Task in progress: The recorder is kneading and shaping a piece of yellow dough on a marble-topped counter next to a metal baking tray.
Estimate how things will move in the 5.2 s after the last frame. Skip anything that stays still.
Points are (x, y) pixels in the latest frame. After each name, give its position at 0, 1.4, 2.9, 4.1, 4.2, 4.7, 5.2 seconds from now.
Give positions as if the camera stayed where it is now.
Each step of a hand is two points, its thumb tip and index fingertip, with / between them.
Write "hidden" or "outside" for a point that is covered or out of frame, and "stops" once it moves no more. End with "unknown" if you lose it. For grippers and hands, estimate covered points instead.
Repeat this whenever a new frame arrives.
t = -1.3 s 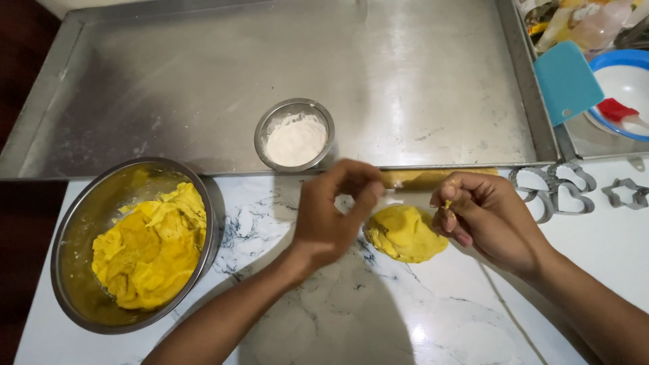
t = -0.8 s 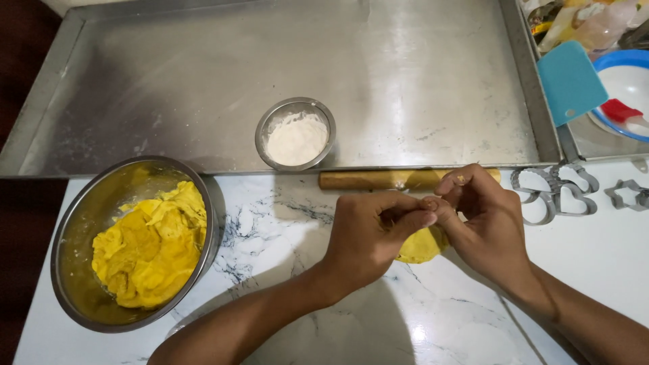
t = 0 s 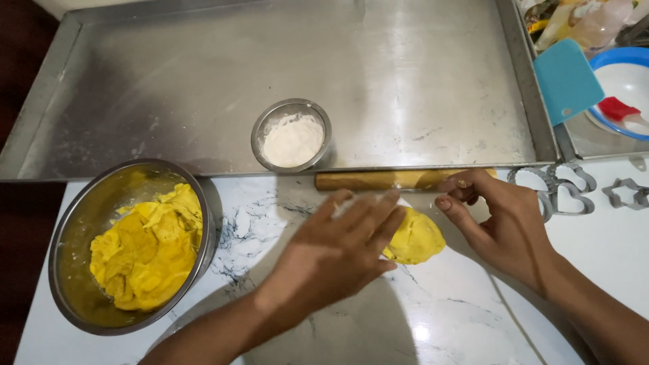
left hand: (394, 265)/(403, 211) (378, 200)/(384, 196) (396, 210)/(388, 219) (392, 208)/(404, 171) (381, 206)/(402, 163) (339, 176)/(374, 138) (321, 160)/(390, 129)
right hand: (441, 202)/(448, 189) (443, 219)/(444, 215) (446, 233)/(456, 226) (441, 214)/(443, 209) (445, 210)/(429, 198) (435, 216)/(431, 206) (389, 285)/(399, 211)

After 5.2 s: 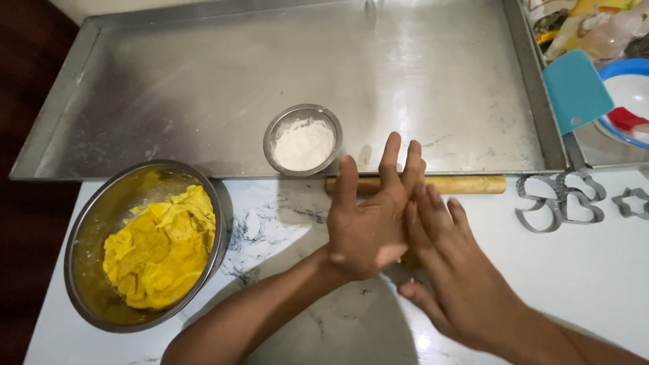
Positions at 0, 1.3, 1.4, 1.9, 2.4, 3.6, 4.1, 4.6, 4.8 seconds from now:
left hand: (335, 163)/(401, 134) (340, 157)/(409, 134) (341, 156)/(406, 130) (335, 154)/(398, 122) (327, 161)/(392, 117) (327, 153)/(402, 115) (331, 145)/(391, 106) (360, 143)/(449, 144) (390, 148)/(457, 163)
right hand: (398, 289)/(409, 215) (418, 287)/(409, 230) (418, 291)/(405, 235) (406, 296)/(404, 229) (404, 298)/(405, 231) (457, 293)/(435, 246) (427, 293)/(409, 274) (434, 266)/(444, 248) (446, 235)/(442, 224)

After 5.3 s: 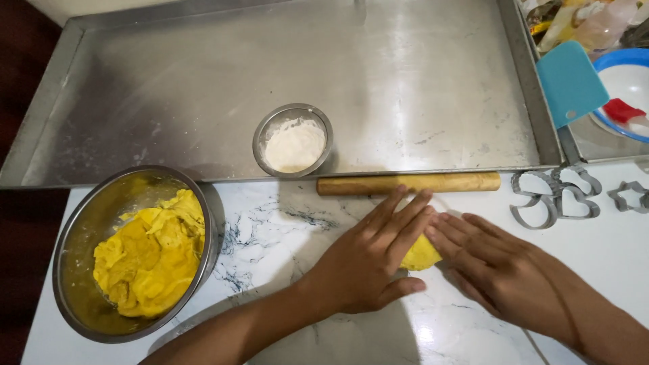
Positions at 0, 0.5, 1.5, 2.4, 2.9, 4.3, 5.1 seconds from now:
left hand: (432, 286)/(425, 204) (391, 237)/(387, 226) (373, 213)/(360, 225) (369, 210)/(359, 220) (370, 210)/(359, 222) (369, 210)/(363, 216) (324, 151)/(416, 128)
right hand: (450, 283)/(430, 234) (449, 244)/(447, 229) (453, 219)/(449, 213) (452, 223)/(458, 215) (441, 227)/(441, 221) (443, 245)/(456, 232) (401, 275)/(419, 183)

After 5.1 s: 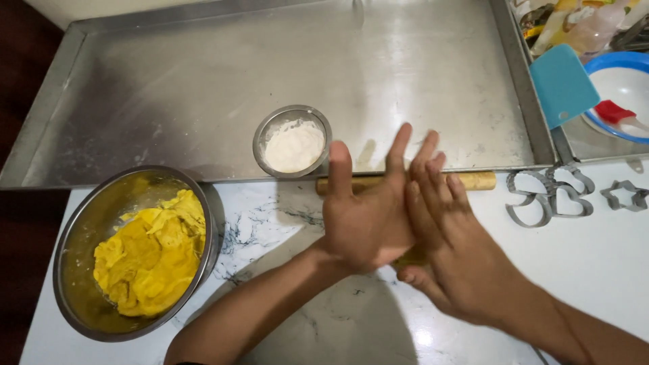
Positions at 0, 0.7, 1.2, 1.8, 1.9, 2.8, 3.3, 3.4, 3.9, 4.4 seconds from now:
left hand: (320, 149)/(411, 127) (433, 182)/(404, 107) (398, 174)/(401, 109) (369, 176)/(427, 103) (356, 165)/(418, 103) (335, 132)/(443, 106) (350, 125)/(444, 115) (331, 121)/(427, 108) (315, 120)/(402, 99) (333, 132)/(421, 116)
right hand: (397, 272)/(415, 182) (437, 274)/(433, 199) (436, 279)/(438, 178) (432, 261)/(438, 177) (434, 293)/(427, 245) (423, 247)/(434, 168) (407, 261)/(403, 181) (414, 272)/(404, 208) (425, 265)/(406, 218) (483, 280)/(448, 239)

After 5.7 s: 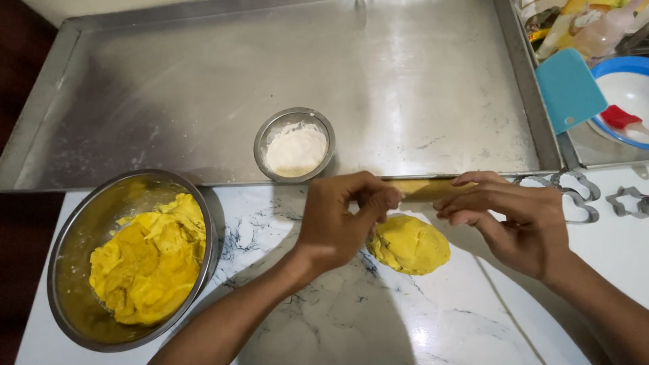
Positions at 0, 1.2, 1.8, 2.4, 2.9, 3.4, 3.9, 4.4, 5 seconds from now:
small lump of yellow dough: (409, 244) (409, 244) (409, 244) (406, 244) (402, 243) (405, 243) (457, 221) (449, 239) (449, 244)
left hand: (396, 193)/(395, 200) (404, 228)/(396, 224) (439, 261)/(433, 257) (395, 277)/(400, 211) (387, 289)/(395, 211) (381, 275)/(399, 196) (339, 220)/(370, 191) (333, 191)/(347, 180) (335, 198)/(354, 194)
right hand: (447, 217)/(445, 207) (439, 240)/(435, 196) (518, 187)/(425, 176) (410, 285)/(399, 199) (414, 287)/(401, 204) (419, 271)/(403, 212) (475, 250)/(455, 187) (444, 273)/(430, 218) (464, 281)/(445, 229)

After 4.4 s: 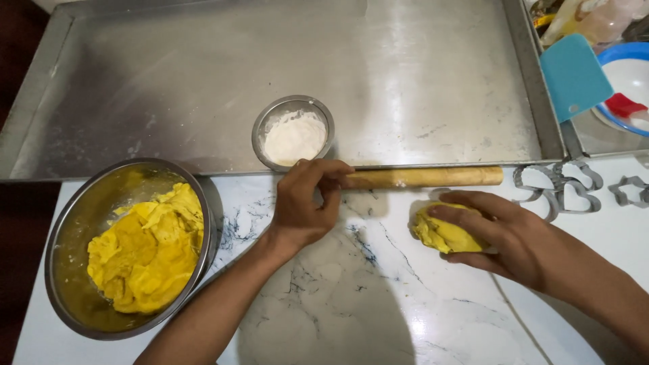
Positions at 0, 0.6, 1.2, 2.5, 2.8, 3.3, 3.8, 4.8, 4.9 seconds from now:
small lump of yellow dough: (451, 229) (452, 235) (459, 249) (364, 230) (361, 253) (371, 247) (347, 272) (424, 245) (424, 245)
left hand: (332, 182)/(347, 170) (335, 189)/(354, 185) (342, 192)/(360, 189) (326, 178)/(331, 165) (314, 170)/(312, 153) (322, 174)/(322, 160) (325, 176)/(329, 162) (358, 205)/(360, 195) (356, 203)/(358, 193)
right hand: (446, 264)/(431, 209) (466, 271)/(447, 219) (465, 282)/(435, 236) (364, 257)/(342, 220) (357, 279)/(333, 249) (389, 269)/(341, 239) (369, 287)/(327, 269) (453, 269)/(434, 215) (464, 261)/(436, 225)

